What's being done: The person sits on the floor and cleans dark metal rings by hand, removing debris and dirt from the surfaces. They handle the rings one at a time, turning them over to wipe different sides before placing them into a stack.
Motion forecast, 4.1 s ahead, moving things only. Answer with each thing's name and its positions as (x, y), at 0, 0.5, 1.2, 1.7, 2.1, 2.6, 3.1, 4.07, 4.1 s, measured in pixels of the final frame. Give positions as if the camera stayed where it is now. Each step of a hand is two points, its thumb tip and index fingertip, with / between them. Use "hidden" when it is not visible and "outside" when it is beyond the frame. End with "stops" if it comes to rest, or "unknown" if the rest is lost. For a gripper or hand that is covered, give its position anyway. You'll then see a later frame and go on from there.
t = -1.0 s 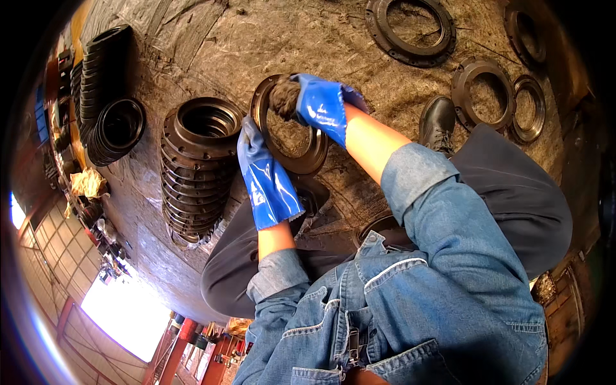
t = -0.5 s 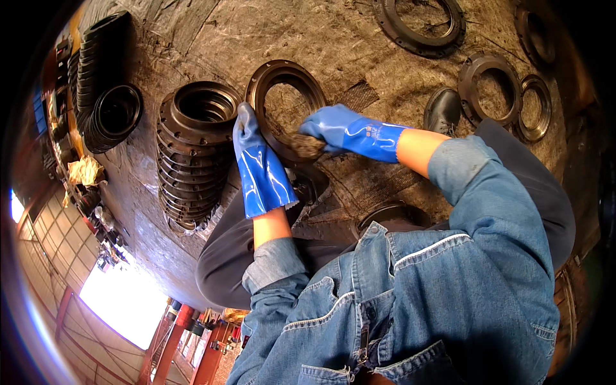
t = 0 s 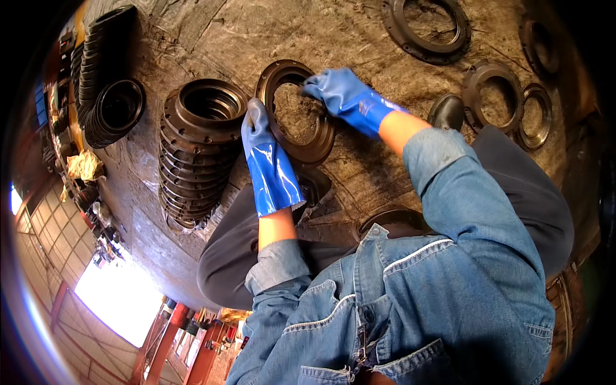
dark metal flange ring: (295, 112) (299, 104) (332, 139) (315, 108) (309, 103) (301, 105) (310, 99) (231, 89) (228, 86)
dirty brown wad of rag: (308, 99) (324, 126) (346, 80) (312, 120) (274, 94) (332, 66) (346, 155) (484, 52) (487, 54)
left hand: (253, 103)/(265, 111) (283, 98)/(274, 85) (322, 137)/(319, 106) (272, 91)/(303, 82) (253, 96)/(293, 91) (248, 96)/(287, 93) (262, 94)/(294, 86) (211, 77)/(229, 91) (208, 77)/(225, 89)
right hand: (307, 98)/(308, 91) (322, 116)/(312, 117) (360, 69)/(366, 65) (327, 124)/(321, 106) (292, 103)/(285, 70) (333, 69)/(335, 58) (348, 141)/(342, 138) (528, 95)/(510, 8) (526, 95)/(510, 12)

